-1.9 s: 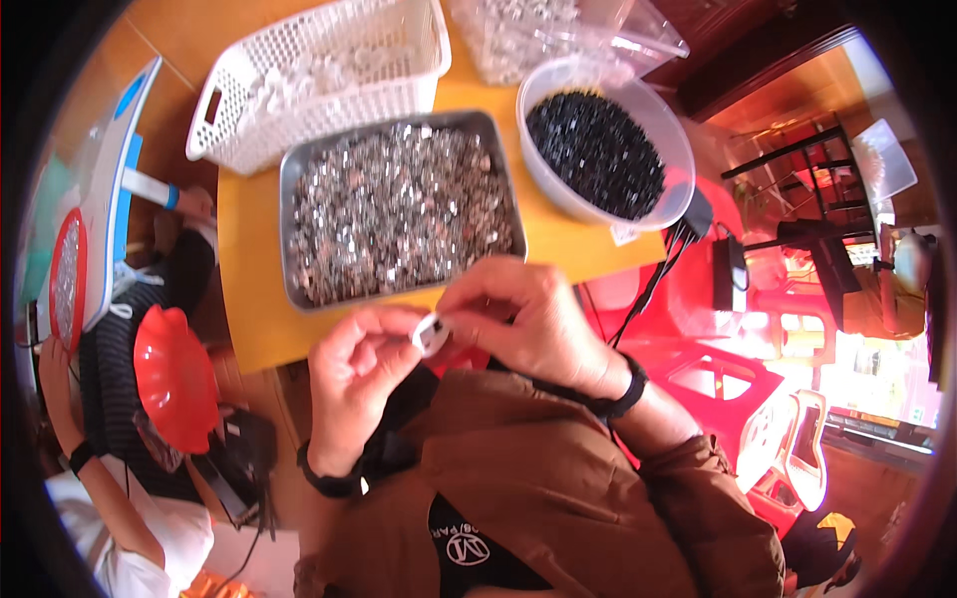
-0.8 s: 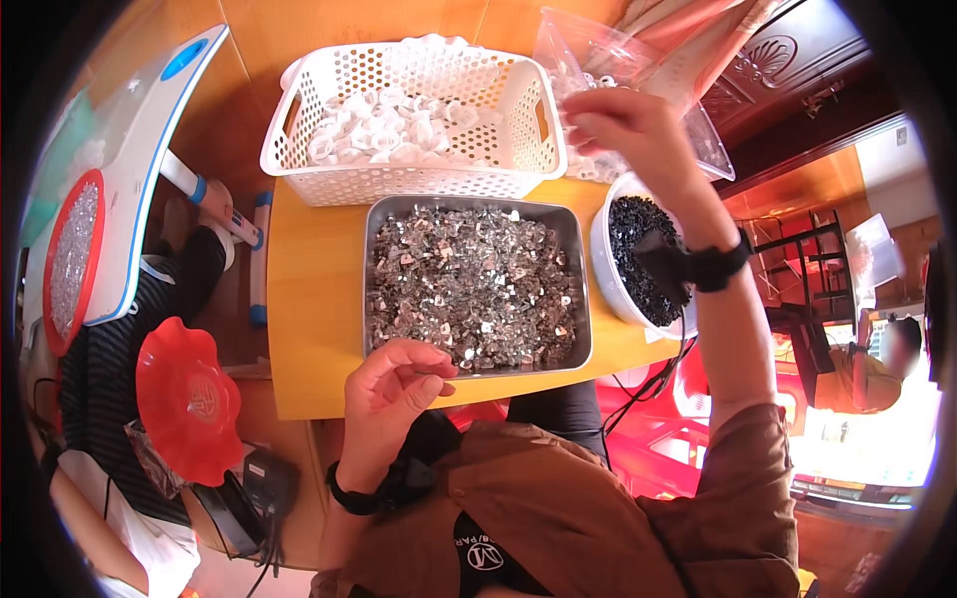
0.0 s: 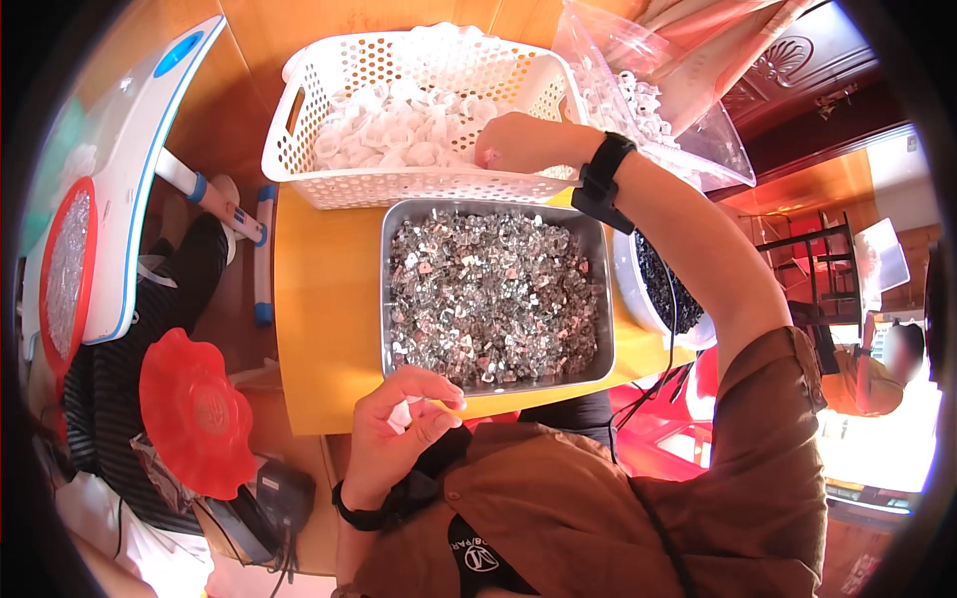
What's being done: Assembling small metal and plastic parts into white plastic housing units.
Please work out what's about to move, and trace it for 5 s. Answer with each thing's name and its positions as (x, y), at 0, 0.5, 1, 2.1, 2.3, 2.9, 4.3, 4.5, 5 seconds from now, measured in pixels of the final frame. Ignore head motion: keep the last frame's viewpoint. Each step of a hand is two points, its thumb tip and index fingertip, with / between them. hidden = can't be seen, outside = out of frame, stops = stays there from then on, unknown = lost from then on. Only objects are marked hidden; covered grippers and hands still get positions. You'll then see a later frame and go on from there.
white round plastic housing: hidden (523, 140) (551, 448) (399, 417) (395, 417) (409, 426) (576, 466) (554, 461) (515, 444)
steel tray of small metal parts: (496, 296) (496, 296) (496, 296) (510, 323) stops
white perforated plastic basket: (425, 120) (425, 120) (425, 120) (425, 120) (425, 120) (433, 120) (449, 258) stops
left hand: (455, 417)/(452, 396) (476, 417)/(474, 395) (546, 460)/(547, 422) (391, 428)/(381, 406) (387, 432)/(378, 410) (400, 437)/(393, 416) (573, 482)/(571, 437) (549, 480)/(550, 437) (497, 459)/(511, 422)
right hand: (492, 162)/(481, 161) (553, 186)/(536, 167) (563, 484)/(557, 469) (601, 392)/(601, 387) (606, 400)/(609, 389) (549, 211)/(546, 153) (598, 462)/(589, 454) (597, 421)/(595, 414) (575, 322)/(575, 318)

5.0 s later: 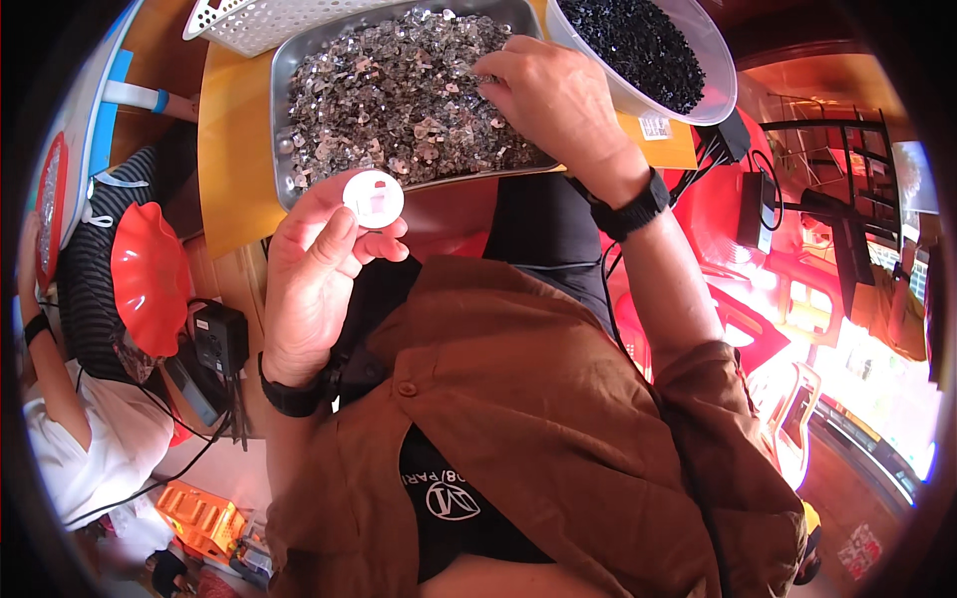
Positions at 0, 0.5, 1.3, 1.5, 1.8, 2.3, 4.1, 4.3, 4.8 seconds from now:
white round plastic housing: (372, 199) (395, 184) (465, 228) (457, 233) (457, 248) (462, 234) (284, 244) (253, 293) (316, 280)
small metal contact clip: hidden (495, 106) (468, 228) (463, 226) (457, 238) (476, 232) hidden hidden hidden
left hand: (337, 213)/(371, 174) (362, 198)/(391, 161) (426, 215)/(476, 191) (422, 195)/(465, 201) (429, 204)/(462, 210) (429, 215)/(471, 198) (258, 267)/(287, 210) (233, 310)/(250, 268) (295, 280)/(320, 257)
right hand: (494, 84)/(494, 80) (502, 90)/(493, 84) (472, 219)/(468, 204) (465, 213)/(463, 202) (467, 223)/(465, 211) (488, 224)/(486, 213) (621, 212)/(621, 189) (550, 276)/(534, 259) (479, 205)/(468, 199)

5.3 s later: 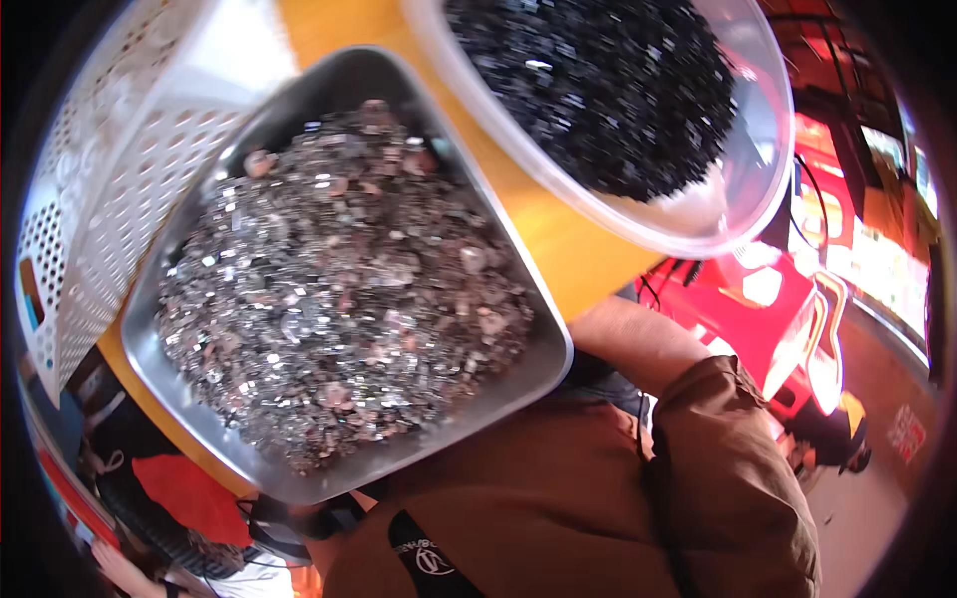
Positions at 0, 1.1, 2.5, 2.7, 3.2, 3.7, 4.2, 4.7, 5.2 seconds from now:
small metal contact clip: hidden hidden hidden hidden hidden hidden hidden (496, 558) (614, 457)
left hand: (320, 457)/(322, 422) (339, 463)/(330, 421) (421, 136)/(424, 135) (422, 108)/(422, 107) (417, 85)/(412, 84) (416, 152)/(402, 147) (493, 415)/(484, 407) (498, 562)/(479, 547) (565, 489)/(561, 432)
right hand: (491, 299)/(484, 290) (556, 268)/(539, 253) (618, 273)/(603, 246) (615, 260)/(601, 233) (604, 247)/(588, 220) (601, 314)/(589, 291) (589, 423)/(579, 414) (520, 548)/(518, 565) (633, 447)/(639, 447)

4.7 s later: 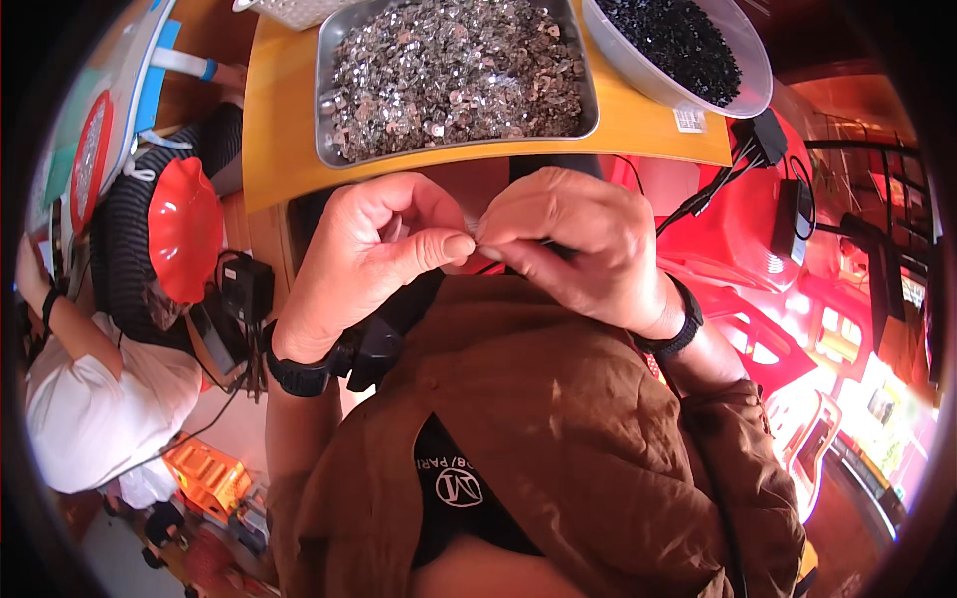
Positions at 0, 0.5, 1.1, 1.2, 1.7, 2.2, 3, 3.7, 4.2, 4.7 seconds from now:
white round plastic housing: hidden hidden (527, 153) (505, 177) (463, 181) (485, 184) (502, 203) (510, 205) (494, 192) (481, 190)
small metal contact clip: (474, 239) (611, 170) (571, 173) (544, 177) (482, 184) (493, 190) (501, 198) (508, 205) (490, 196) hidden
left hand: (472, 248)/(461, 234) (572, 140)/(575, 138) (537, 159)/(533, 120) (510, 198)/(503, 139) (461, 219)/(450, 137) (483, 218)/(475, 144) (491, 225)/(508, 169) (497, 223)/(511, 169) (483, 216)/(497, 157) (474, 208)/(485, 152)
right hand: (501, 246)/(497, 232) (628, 188)/(632, 181) (593, 184)/(598, 180) (567, 185)/(572, 180) (509, 190)/(510, 179) (511, 202)/(515, 185) (523, 215)/(522, 189) (527, 206)/(537, 178) (495, 184)/(504, 159) (475, 183)/(484, 155)

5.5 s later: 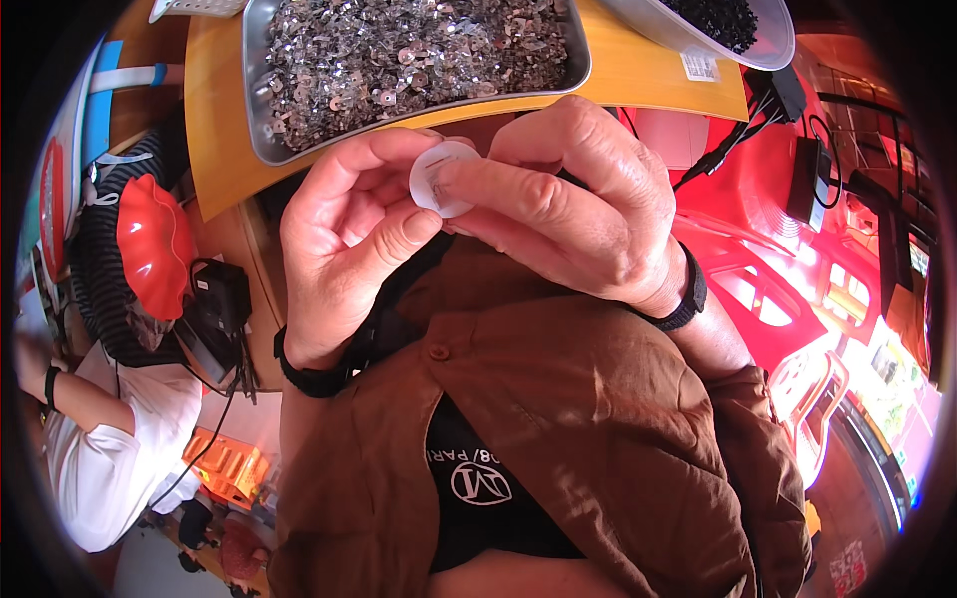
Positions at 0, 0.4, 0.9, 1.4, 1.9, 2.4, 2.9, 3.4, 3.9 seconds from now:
white round plastic housing: (443, 178) (448, 182) (443, 172) (438, 183) (444, 178) (407, 154) (403, 152) (413, 146) (435, 141)
small metal contact clip: hidden hidden (440, 175) (428, 168) (417, 162) (407, 156) (402, 154) (413, 148) (433, 143)
small black plastic piece: hidden hidden hidden hidden hidden hidden hidden outside (516, 108)
left hand: (433, 217)/(427, 139) (442, 220)/(434, 141) (433, 204)/(422, 128) (428, 217)/(417, 144) (439, 215)/(430, 147) (390, 182)/(386, 118) (387, 177)/(387, 116) (396, 172)/(393, 106) (406, 157)/(425, 87)
right hand: (465, 195)/(451, 169) (480, 210)/(471, 172) (490, 204)/(498, 149) (512, 211)/(475, 171) (507, 223)/(471, 162) (726, 26)/(720, 13) (712, 20)/(706, 12) outside (539, 115)/(520, 88)

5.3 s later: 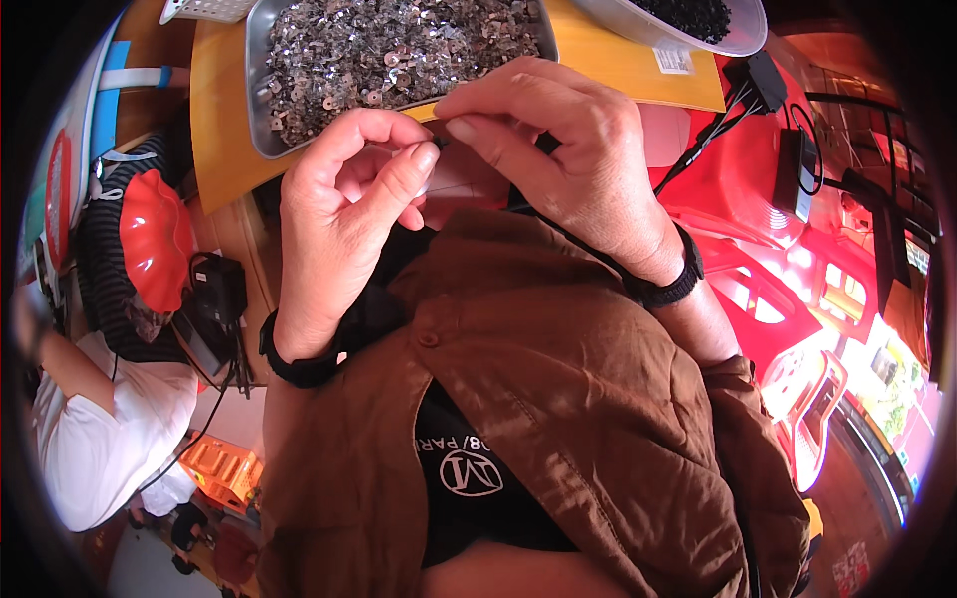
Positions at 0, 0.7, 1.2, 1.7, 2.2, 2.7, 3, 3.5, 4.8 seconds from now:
white round plastic housing: hidden hidden (431, 150) (437, 156) (443, 152) (445, 153) (444, 150) (429, 138) (448, 141)
left hand: (431, 150)/(428, 145) (430, 153)/(428, 141) (385, 142)/(422, 108) (392, 149)/(423, 125) (402, 148)/(427, 130) (410, 148)/(426, 125) (413, 155)/(427, 123) (409, 137)/(398, 110) (436, 160)/(436, 104)
right hand: (466, 127)/(457, 108) (462, 149)/(461, 139) (460, 129)/(465, 124) (463, 145)/(467, 131) (461, 138)/(465, 124) (466, 137)/(463, 129) (464, 145)/(473, 131) (443, 143)/(446, 121) (472, 129)/(468, 117)

